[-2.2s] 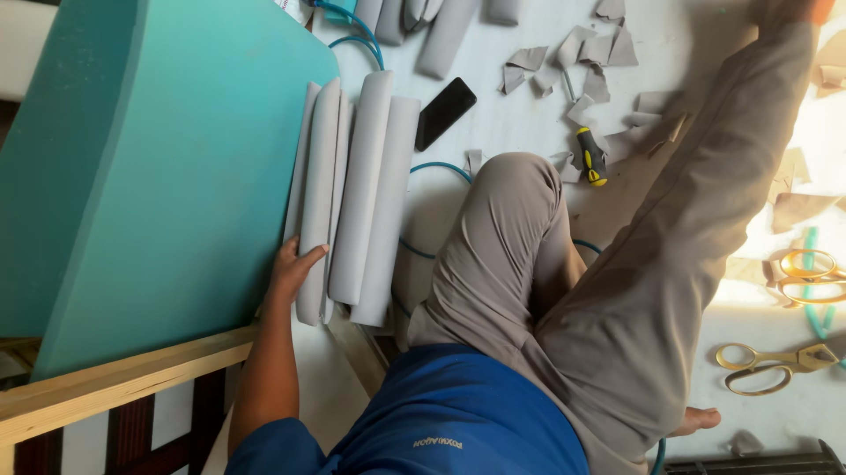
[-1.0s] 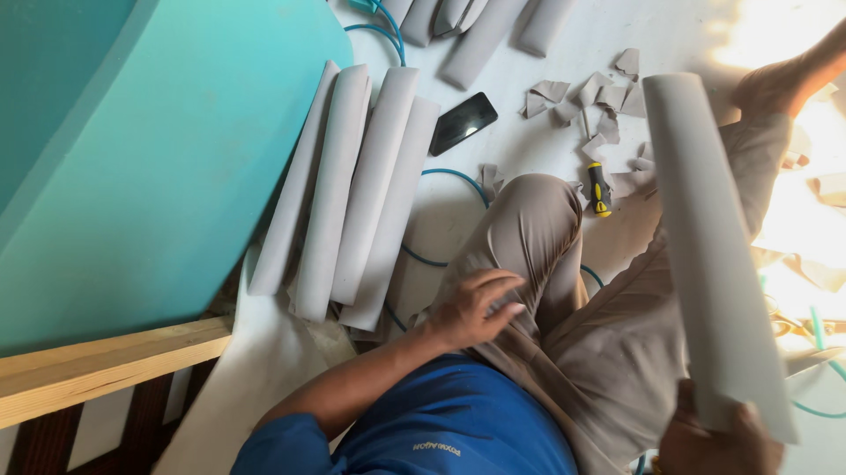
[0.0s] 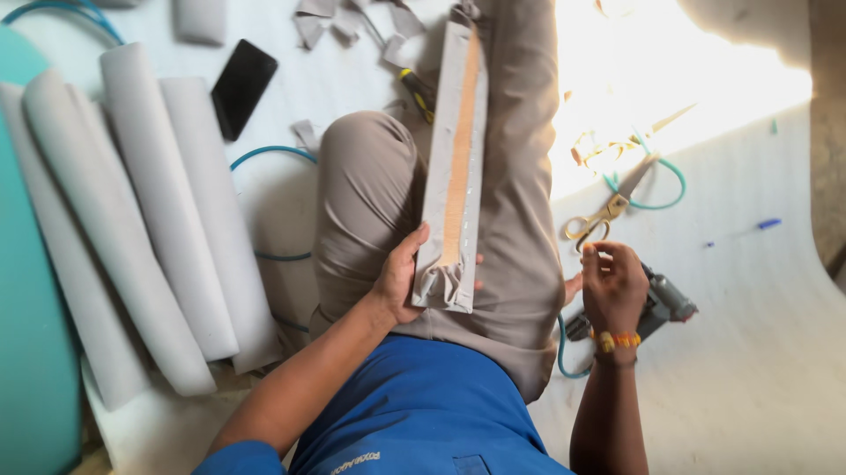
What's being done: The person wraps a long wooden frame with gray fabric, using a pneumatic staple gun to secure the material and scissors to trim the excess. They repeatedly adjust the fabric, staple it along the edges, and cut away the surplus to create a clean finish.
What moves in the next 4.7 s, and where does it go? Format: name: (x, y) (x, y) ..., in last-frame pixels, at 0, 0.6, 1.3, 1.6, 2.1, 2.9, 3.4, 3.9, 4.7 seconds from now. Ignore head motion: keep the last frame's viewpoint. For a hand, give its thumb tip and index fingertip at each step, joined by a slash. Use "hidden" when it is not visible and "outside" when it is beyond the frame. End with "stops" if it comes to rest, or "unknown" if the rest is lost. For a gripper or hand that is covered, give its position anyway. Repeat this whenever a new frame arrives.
long wooden strip wrapped in gray fabric: (456, 158) (476, 133) (494, 112) (493, 124) (505, 126) (504, 124) (507, 127) (511, 119) (511, 131)
gold-handled scissors with dark blades: (628, 142) (628, 142) (661, 111) (721, 159) (634, 370) (620, 372) (645, 382) (738, 209) (742, 218)
left hand: (424, 223)/(467, 231) (463, 241)/(462, 217) (525, 300)/(511, 239) (521, 274)/(509, 256) (524, 273)/(523, 262) (516, 265)/(517, 263) (517, 259)/(508, 255) (522, 271)/(517, 257) (520, 259)/(514, 255)
right hand: (588, 249)/(594, 250) (572, 165)/(577, 172) (623, 115)/(624, 124) (661, 203)/(655, 203) (627, 419)/(591, 439) (588, 385)/(581, 442) (619, 441)/(619, 457) (649, 213)/(647, 244) (609, 211)/(621, 216)

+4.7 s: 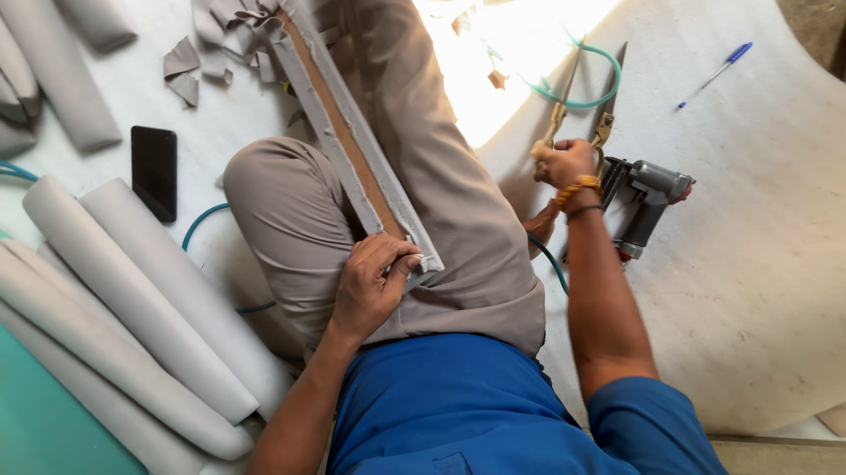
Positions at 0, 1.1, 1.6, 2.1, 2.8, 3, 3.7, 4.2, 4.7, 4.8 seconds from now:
gold-handled scissors with silver blades: (555, 119) (524, 352) (511, 351) (503, 347) (499, 348) (504, 347) (496, 343) stops
left hand: (419, 257)/(414, 255) (429, 274)/(420, 266) (428, 273)/(421, 266) (423, 272)/(421, 268) (417, 273)/(412, 271) (413, 273)/(408, 271) (399, 259)/(394, 260) (405, 261)/(399, 263) (400, 257)/(394, 258) (394, 255)/(389, 255)
right hand: (536, 142)/(552, 141) (581, 367)/(577, 413) (564, 363)/(564, 412) (546, 355)/(546, 407) (541, 358)/(537, 406) (549, 356)/(547, 409) (543, 351)/(539, 401) (531, 346)/(533, 394) (528, 350)/(528, 395) (537, 354)/(532, 395)

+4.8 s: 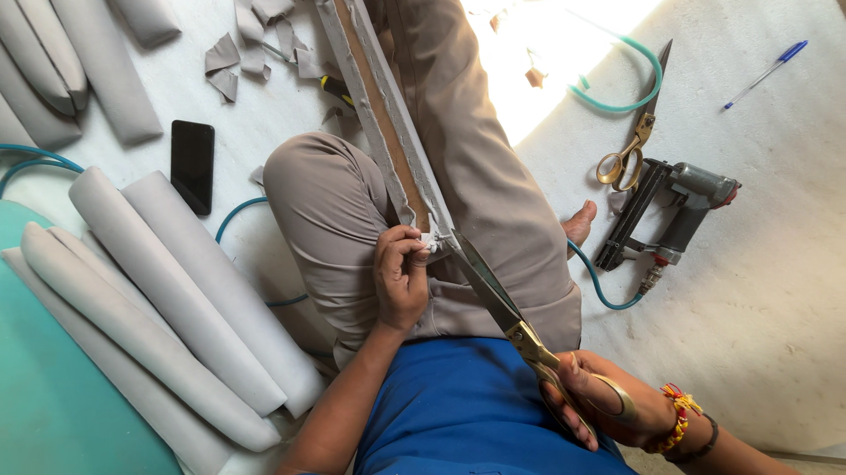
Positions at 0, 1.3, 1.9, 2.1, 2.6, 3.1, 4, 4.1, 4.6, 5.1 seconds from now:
long wooden strip wrapped in gray fabric: (385, 119) (379, 123) (351, 128) (338, 131) (358, 112) (340, 103) (345, 100) (347, 100) (352, 98) (362, 60)
gold-handled scissors with silver blades: (526, 340) (600, 281) (540, 237) (534, 231) (608, 263) (625, 243) (555, 218) (551, 216) (576, 250) (537, 321)
left hand: (426, 247)/(421, 246) (434, 239)/(428, 233) (426, 233)/(427, 233) (427, 243)/(423, 238) (435, 195)/(433, 186) (468, 190)/(463, 182) (455, 212)/(449, 202) (454, 210)/(450, 202) (439, 172)/(441, 169) (456, 126)/(459, 123)
right hand: (568, 356)/(560, 397) (602, 340)/(646, 306) (561, 271)/(590, 242) (553, 259)/(567, 228) (613, 306)/(651, 279) (622, 287)/(679, 265) (581, 249)/(589, 213) (577, 245)/(586, 208) (596, 286)/(622, 262) (603, 339)/(571, 379)

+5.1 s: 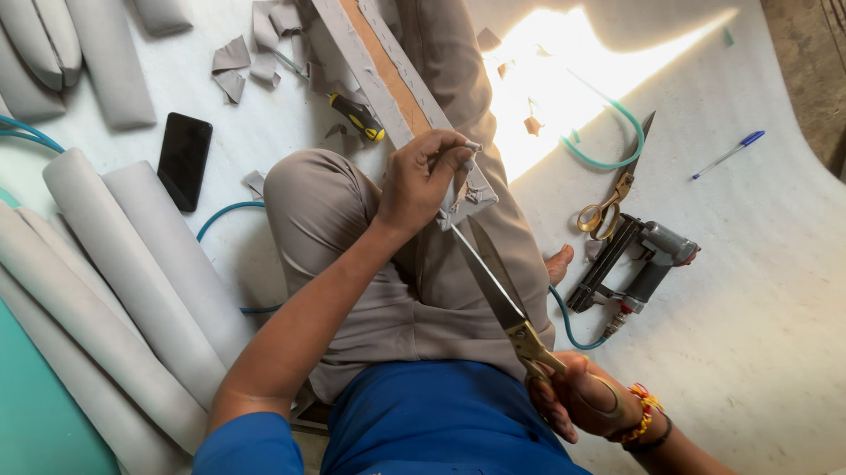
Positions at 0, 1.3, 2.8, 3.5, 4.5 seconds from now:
long wooden strip wrapped in gray fabric: (390, 79) (390, 89) (375, 80) (363, 84) (363, 84)
gold-handled scissors with silver blades: (524, 339) (488, 316) (479, 303) (459, 298) (445, 275)
small gray fabric offcut: hidden hidden (429, 154) (449, 139) (483, 117)
left hand: (467, 149)/(469, 148) (471, 165)/(466, 164) (445, 123)/(440, 123) (463, 101)/(463, 99) (503, 74)/(500, 72)
right hand: (586, 357)/(553, 397) (536, 322)/(515, 370) (533, 315)/(502, 360) (490, 312)/(479, 352) (473, 283)/(466, 325)

